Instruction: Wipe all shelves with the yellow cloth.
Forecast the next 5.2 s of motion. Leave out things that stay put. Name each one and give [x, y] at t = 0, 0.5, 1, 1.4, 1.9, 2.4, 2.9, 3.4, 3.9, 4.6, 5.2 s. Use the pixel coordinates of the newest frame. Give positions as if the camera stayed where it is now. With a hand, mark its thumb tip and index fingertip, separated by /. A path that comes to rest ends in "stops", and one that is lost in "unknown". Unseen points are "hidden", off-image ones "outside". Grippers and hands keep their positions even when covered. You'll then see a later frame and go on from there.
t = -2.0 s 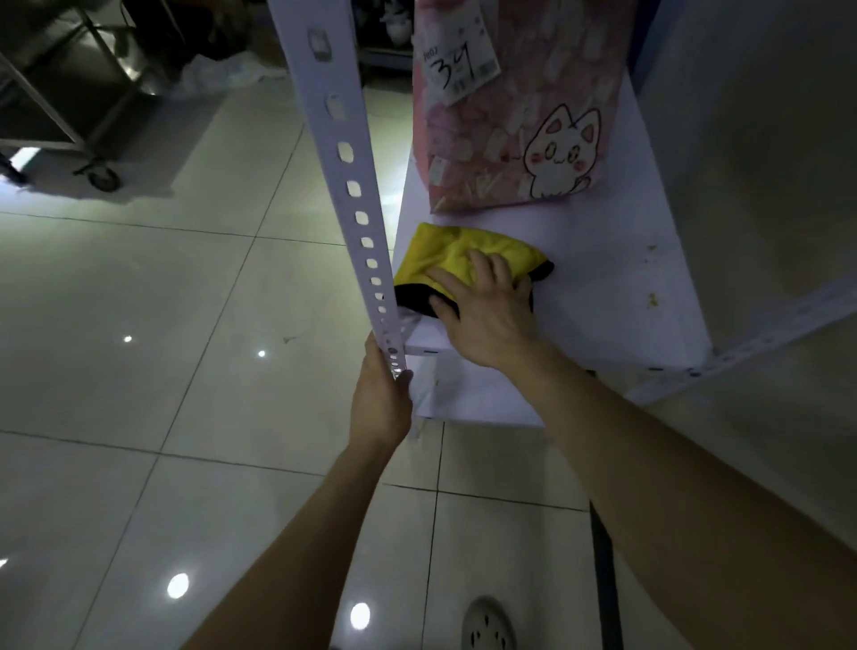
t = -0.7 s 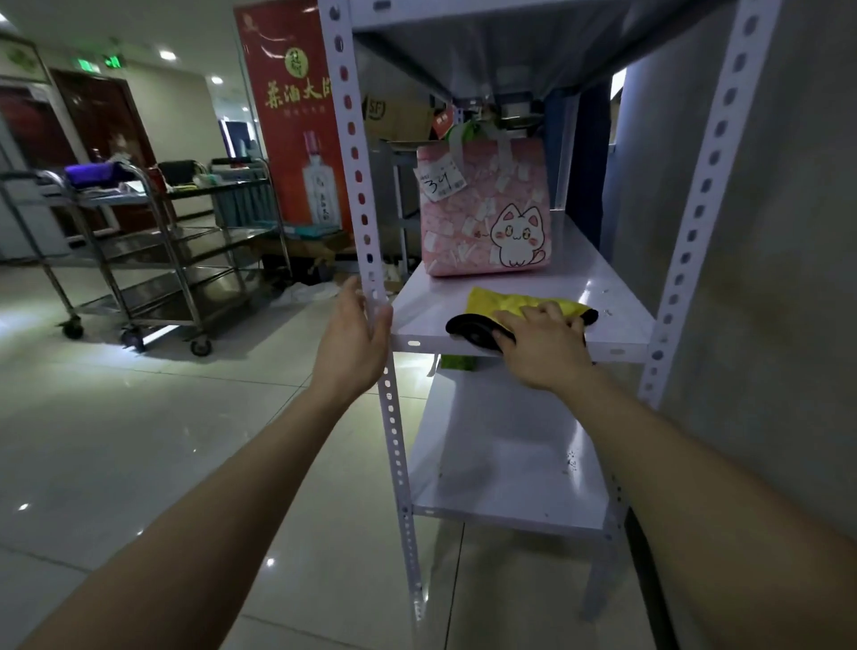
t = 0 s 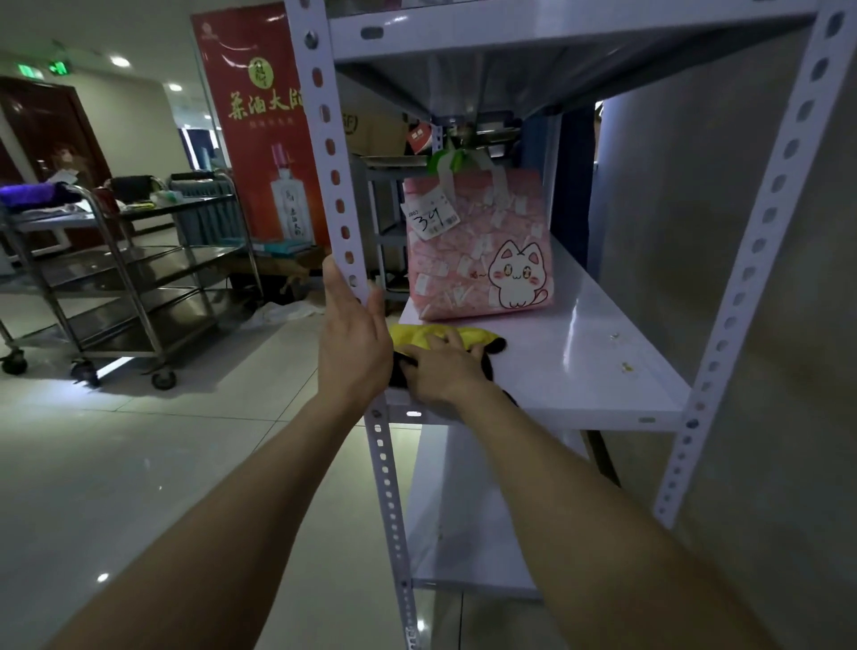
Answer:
yellow cloth with black trim: [445, 347] [509, 366] [588, 365] [593, 343] [607, 318] [603, 361] [449, 345] [465, 362] [593, 369] [523, 464] [447, 482]
left hand: [375, 288]/[327, 253] [385, 288]/[341, 248] [441, 354]/[408, 301] [490, 355]/[462, 319] [492, 356]/[467, 321] [474, 343]/[467, 314] [373, 291]/[357, 278] [374, 293]/[359, 287] [377, 314]/[359, 304] [403, 527]/[391, 501] [400, 500]/[379, 479]
right hand: [404, 364]/[401, 350] [489, 379]/[485, 367] [559, 374]/[560, 355] [566, 352]/[567, 330] [582, 324]/[588, 312] [576, 370]/[573, 352] [420, 360]/[417, 345] [452, 375]/[449, 363] [565, 384]/[563, 360] [551, 520]/[507, 470] [466, 498]/[455, 475]

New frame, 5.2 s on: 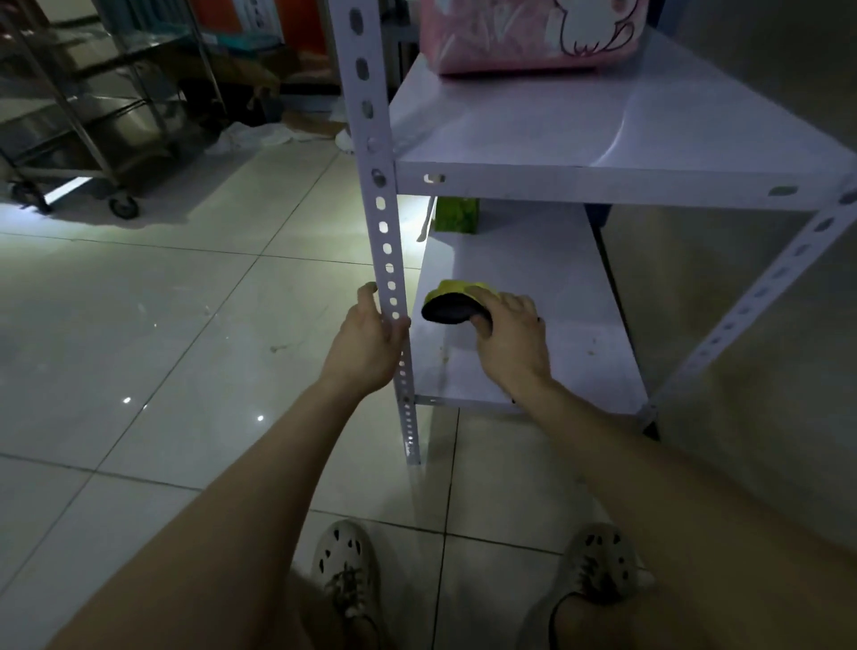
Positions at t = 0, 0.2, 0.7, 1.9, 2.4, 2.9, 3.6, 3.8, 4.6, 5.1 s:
yellow cloth with black trim: [459, 300] [473, 361] [456, 301] [595, 332] [496, 301] [556, 318] [489, 358] [537, 363] [442, 319] [557, 325]
left hand: [405, 314]/[380, 293] [409, 306]/[392, 289] [407, 307]/[391, 292] [477, 344]/[454, 320] [468, 344]/[445, 311] [472, 345]/[447, 313] [445, 383]/[434, 392] [417, 377]/[388, 387] [404, 283]/[384, 272] [405, 284]/[385, 281]
right hand: [481, 317]/[469, 294] [460, 392]/[451, 368] [436, 321]/[430, 301] [570, 347]/[575, 326] [484, 320]/[478, 302] [533, 340]/[534, 316] [475, 396]/[465, 364] [532, 391]/[526, 364] [454, 347]/[429, 322] [520, 350]/[533, 316]

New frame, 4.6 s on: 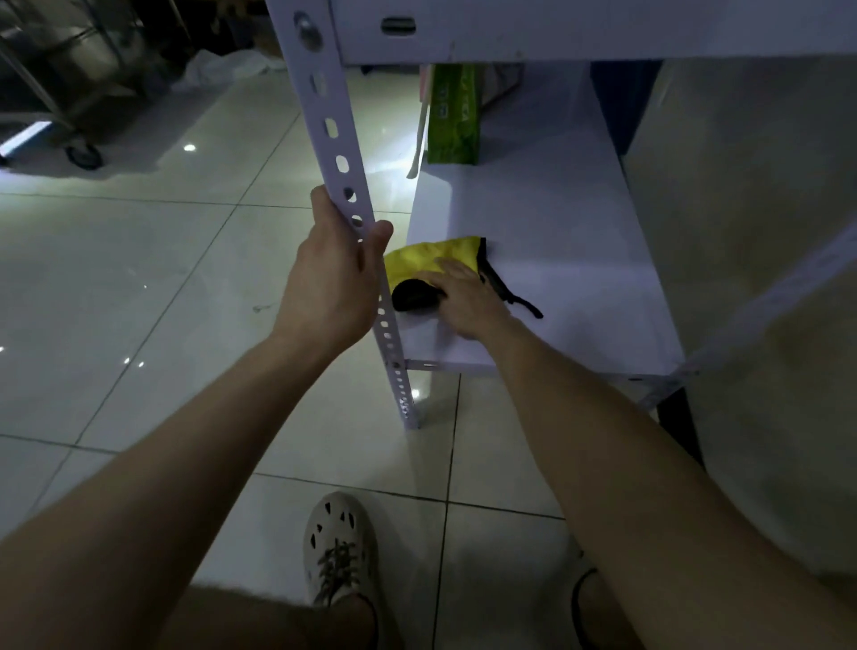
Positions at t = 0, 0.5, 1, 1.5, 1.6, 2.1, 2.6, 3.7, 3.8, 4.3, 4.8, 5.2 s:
yellow cloth with black trim: [435, 268] [570, 270] [499, 321] [597, 331] [561, 325] [581, 304] [532, 334] [518, 338] stops
left hand: [375, 219]/[349, 206] [375, 220]/[350, 218] [378, 219]/[347, 213] [378, 220]/[347, 211] [378, 220]/[347, 211] [378, 220]/[345, 214] [378, 219]/[347, 211] outside/[209, 563] outside/[155, 569] [159, 582]/[169, 532] [147, 605]/[163, 575] unknown
right hand: [449, 300]/[420, 272] [527, 301]/[543, 260] [517, 366]/[493, 332] [600, 376]/[583, 341] [598, 353]/[591, 332] [601, 263]/[607, 256] [489, 363]/[509, 351] outside/[425, 499] outside/[373, 494] [251, 604]/[259, 520] [300, 594]/[313, 541] outside

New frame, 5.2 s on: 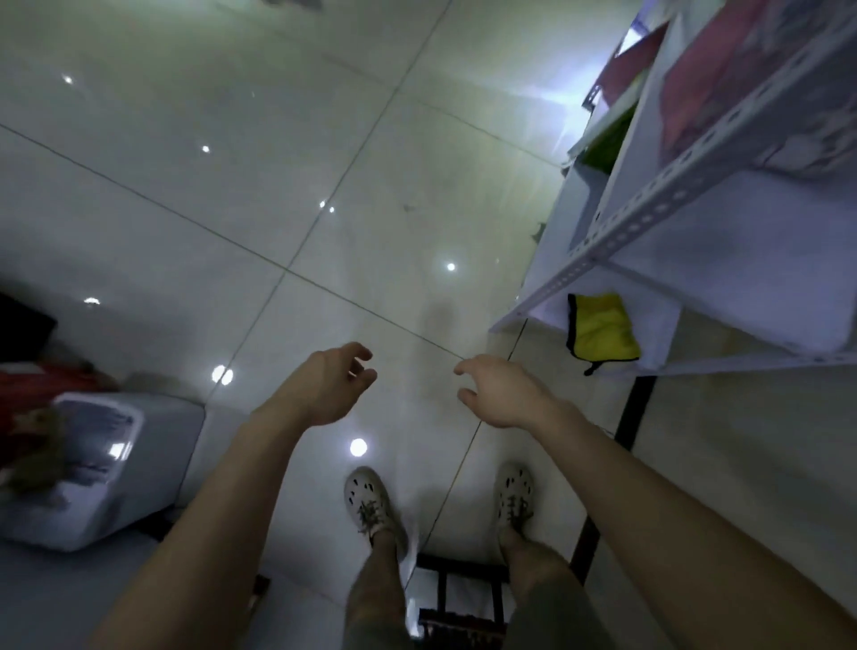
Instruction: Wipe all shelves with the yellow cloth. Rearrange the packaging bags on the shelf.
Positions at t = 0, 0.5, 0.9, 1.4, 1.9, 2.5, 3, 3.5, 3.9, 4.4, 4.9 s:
left hand: [373, 368]/[368, 353] [267, 141]/[281, 122] outside outside outside unknown
right hand: [461, 387]/[459, 364] [441, 215]/[452, 169] outside outside outside outside outside outside outside unknown

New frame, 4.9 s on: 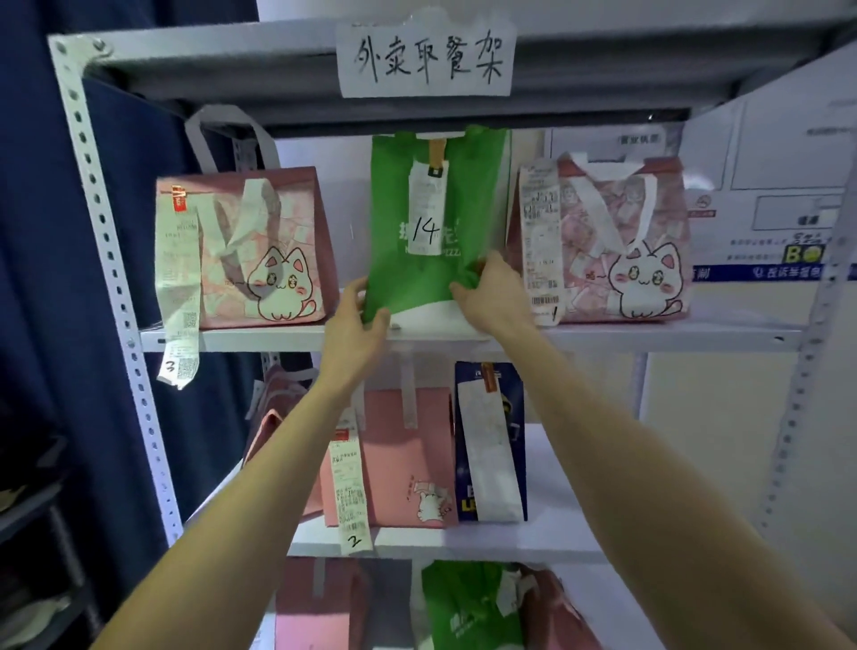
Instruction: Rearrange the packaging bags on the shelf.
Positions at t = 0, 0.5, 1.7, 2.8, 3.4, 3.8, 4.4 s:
green pizza bag labeled 14: [431, 235] [477, 329] [624, 459] [634, 450] stops
pink cat tote bag with receipt marked 1: [603, 241] [603, 241] [603, 241] [603, 241] [603, 241] [590, 242] [417, 244]
left hand: [384, 308]/[370, 278] [397, 433]/[400, 435] [571, 526]/[557, 503] [564, 636]/[543, 605] [555, 367]/[539, 348] [567, 326]/[531, 262] [394, 337]/[366, 284]
right hand: [455, 286]/[476, 271] [558, 397]/[569, 364] [663, 533]/[665, 517] [689, 622]/[664, 589] [666, 337]/[669, 327] [606, 318]/[635, 261] [454, 315]/[459, 275]

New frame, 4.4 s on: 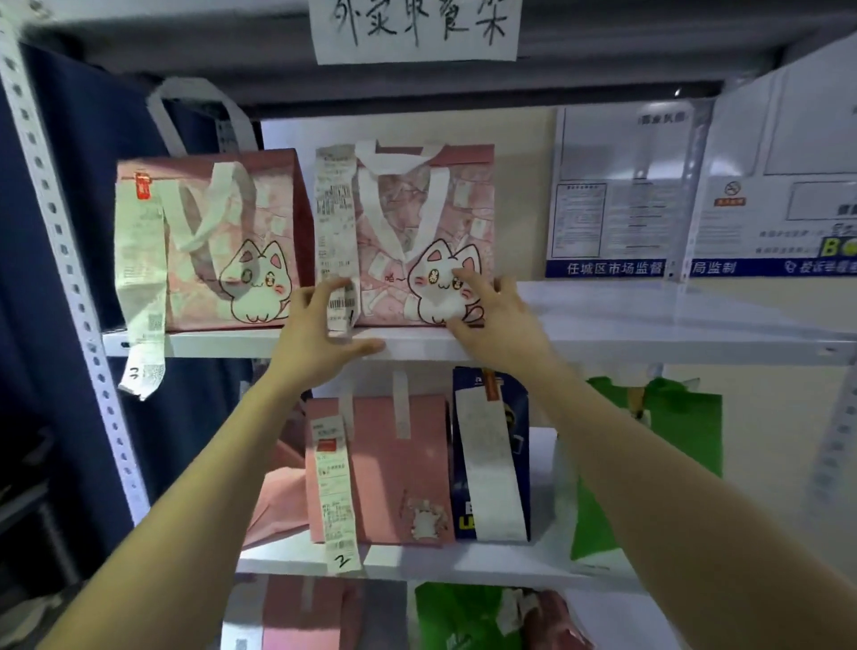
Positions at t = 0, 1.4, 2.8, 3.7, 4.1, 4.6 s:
pink cat tote bag with receipt marked 1: [408, 237] [413, 214] stops
pink cat tote bag with receipt marked 3: [212, 241] [257, 244] [410, 330] [650, 205] [642, 238] [646, 236]
left hand: [383, 343]/[352, 282] [131, 324]/[117, 276] [212, 399]/[197, 376] [582, 247]/[577, 221] [610, 291]/[592, 272] [558, 283]/[549, 268]
right hand: [451, 318]/[457, 272] [230, 320]/[260, 271] [487, 447]/[490, 422] [809, 240]/[808, 220] [749, 291]/[761, 291] [790, 242]/[805, 229]

